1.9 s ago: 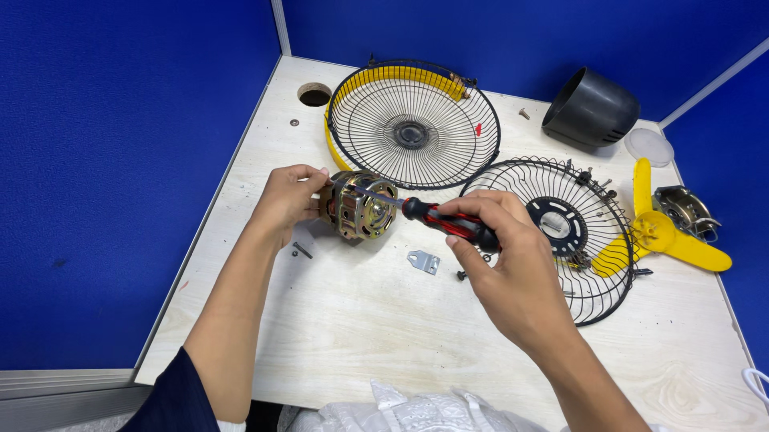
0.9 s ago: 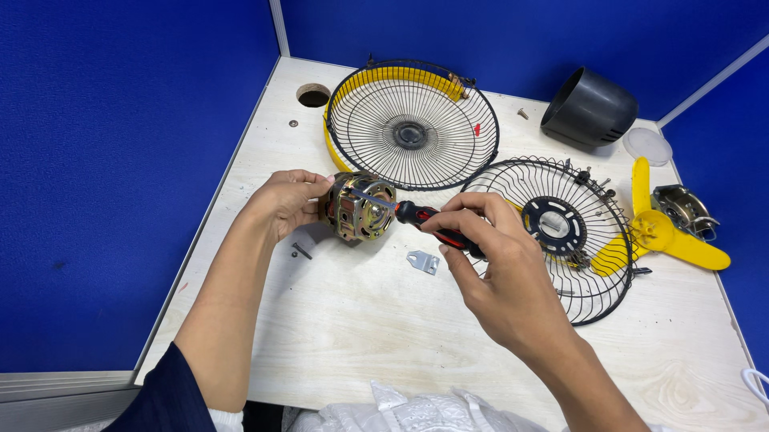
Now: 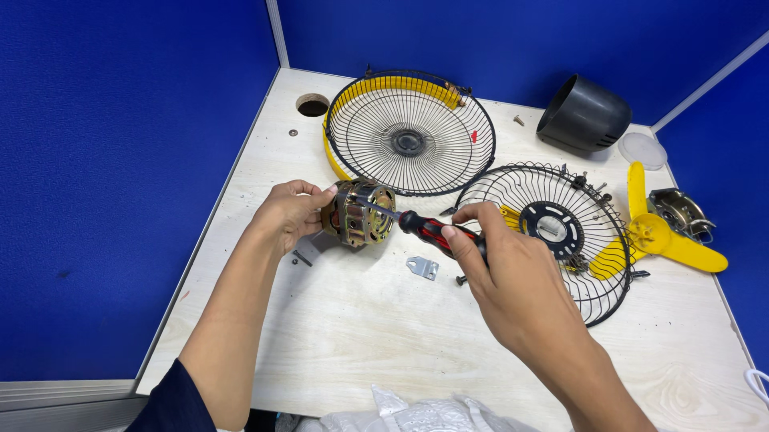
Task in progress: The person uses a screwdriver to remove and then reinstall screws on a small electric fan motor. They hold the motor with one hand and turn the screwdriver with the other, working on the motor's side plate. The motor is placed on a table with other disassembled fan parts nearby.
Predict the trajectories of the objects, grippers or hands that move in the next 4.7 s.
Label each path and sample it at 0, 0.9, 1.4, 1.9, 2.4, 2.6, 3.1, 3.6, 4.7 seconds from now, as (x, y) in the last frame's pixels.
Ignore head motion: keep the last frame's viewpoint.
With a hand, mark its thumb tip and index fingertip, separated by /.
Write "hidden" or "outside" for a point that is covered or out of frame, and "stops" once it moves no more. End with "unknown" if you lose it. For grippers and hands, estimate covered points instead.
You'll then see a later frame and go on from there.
red and black screwdriver: (425, 228) (427, 224) (429, 219) (431, 220) (434, 220) (438, 217) (440, 214) (442, 220) (436, 226)
right hand: (445, 232)/(462, 230) (452, 258)/(484, 208) (459, 245)/(470, 214) (456, 225)/(474, 221) (456, 245)/(488, 232) (471, 218)/(497, 240) (465, 231)/(487, 205) (485, 212)/(504, 234) (469, 230)/(489, 278)

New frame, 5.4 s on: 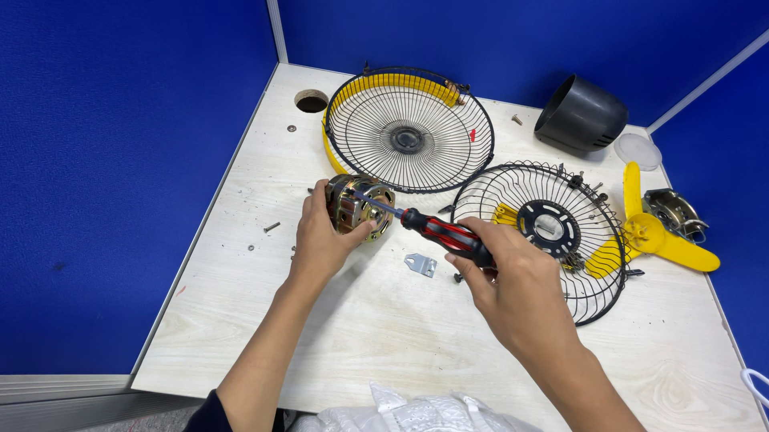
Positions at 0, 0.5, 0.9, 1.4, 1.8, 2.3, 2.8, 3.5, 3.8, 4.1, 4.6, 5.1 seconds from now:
metal fan motor: (359, 206) (363, 206) (363, 207) (363, 206) (364, 205) (363, 205) (363, 207) (359, 204) (351, 206) (354, 200) (368, 222) (364, 223)
red and black screwdriver: (427, 226) (429, 240) (427, 249) (427, 239) (427, 241) (425, 245) (423, 235) (437, 230) (459, 212) (441, 219) (420, 207) (413, 207)
long metal screw: (294, 248) (294, 248) (294, 248) (294, 248) (294, 248) (294, 248) (294, 248) (294, 248) (294, 248) (294, 248) (294, 248) (300, 234)
left hand: (376, 227)/(323, 181) (375, 232)/(325, 181) (375, 232)/(326, 180) (376, 231)/(327, 181) (373, 232)/(330, 178) (372, 231)/(327, 178) (372, 231)/(328, 179) (373, 229)/(323, 176) (362, 221)/(324, 186) (359, 215)/(324, 191) (379, 239)/(340, 212) (370, 263)/(324, 215)
right hand: (453, 261)/(466, 223) (473, 241)/(451, 282) (458, 266)/(462, 288) (441, 265)/(459, 239) (448, 249)/(452, 278) (451, 249)/(454, 287) (438, 268)/(452, 233) (466, 237)/(463, 281) (478, 232)/(459, 255) (414, 247)/(418, 243) (395, 221)/(389, 209) (385, 237)/(390, 208)

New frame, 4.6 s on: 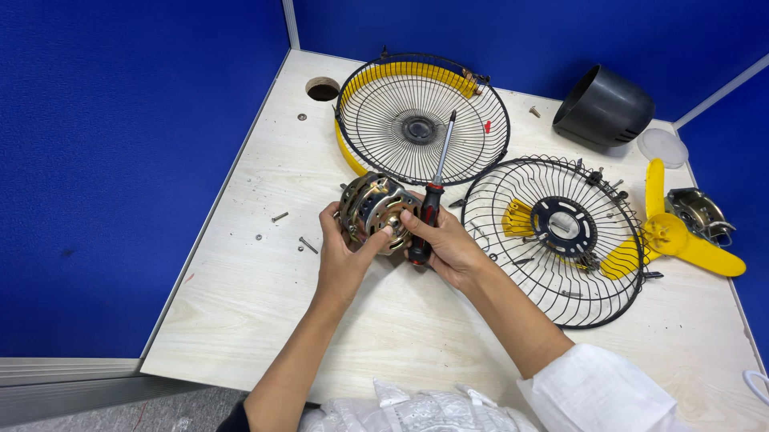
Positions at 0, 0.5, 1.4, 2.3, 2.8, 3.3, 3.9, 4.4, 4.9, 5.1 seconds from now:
red and black screwdriver: (431, 199) (424, 200) (423, 201) (422, 200) (422, 200) (422, 200) (421, 198) (420, 200) (423, 198) (397, 191)
long metal screw: (309, 245) (312, 230) (317, 203) (392, 208) (390, 209) (382, 204) hidden hidden hidden hidden
left hand: (389, 232)/(350, 203) (379, 256)/(333, 205) (315, 213)/(311, 215) (391, 210)/(386, 215) (387, 212)/(380, 212) (378, 209)/(376, 202) (381, 203)/(368, 180) (371, 198)/(366, 177) (372, 199)/(369, 182) (370, 200)/(367, 183)
right hand: (405, 213)/(399, 201) (394, 230)/(401, 199) (393, 229)/(402, 198) (393, 228)/(399, 200) (391, 230)/(400, 199) (391, 229)/(399, 198) (392, 229)/(400, 198) (389, 232)/(396, 202) (394, 221)/(400, 183) (381, 222)/(393, 201)

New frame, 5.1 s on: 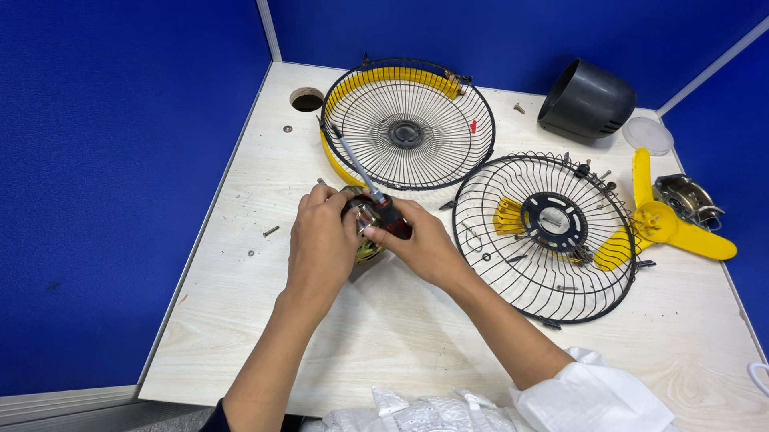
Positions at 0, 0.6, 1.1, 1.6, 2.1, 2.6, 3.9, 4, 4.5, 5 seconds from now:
small metal nut: (251, 252) (251, 252) (251, 252) (245, 258) (310, 204) (340, 196) hidden hidden hidden hidden
left hand: (353, 213)/(350, 196) (351, 214)/(352, 199) (204, 245)/(199, 237) (253, 262)/(248, 255) (308, 204)/(311, 199) (334, 199)/(338, 197) (340, 199)/(342, 202) stops
right hand: (366, 234)/(377, 212) (361, 217)/(373, 193) (359, 217)/(369, 202) (357, 219)/(371, 198) (360, 221)/(363, 200) (362, 220)/(373, 195) stops

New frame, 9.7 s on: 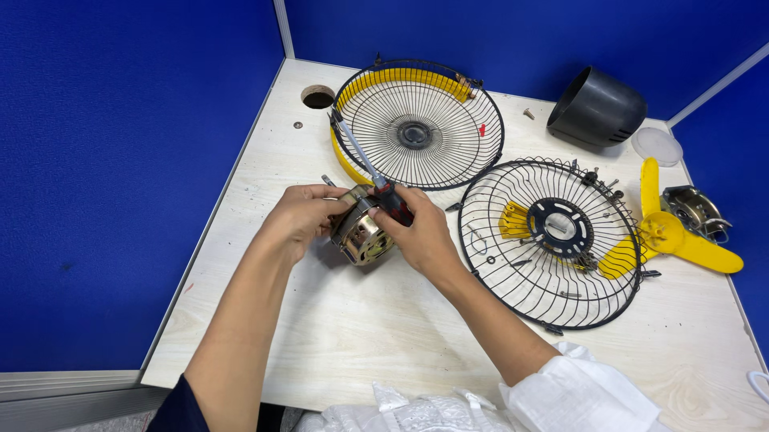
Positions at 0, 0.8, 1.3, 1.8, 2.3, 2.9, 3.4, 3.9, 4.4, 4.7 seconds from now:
metal fan motor: (362, 227) (359, 229) (362, 223) (361, 205) stops
red and black screwdriver: (384, 192) (378, 197) (381, 191) (446, 246) (429, 251) (429, 246) (426, 249) (439, 235) (445, 219) (446, 217)
left hand: (351, 198)/(352, 200) (352, 197)/(349, 206) (376, 256)/(345, 201) (372, 220)/(339, 167) (376, 225)/(355, 176) stops
right hand: (369, 213)/(385, 191) (364, 218)/(382, 197) (365, 215)/(377, 193) (440, 282)/(453, 259) (433, 281)/(442, 263) (434, 274)/(446, 262) (465, 257)/(433, 266) (485, 236)/(462, 250) (473, 249)/(485, 224) (477, 237)/(485, 227)

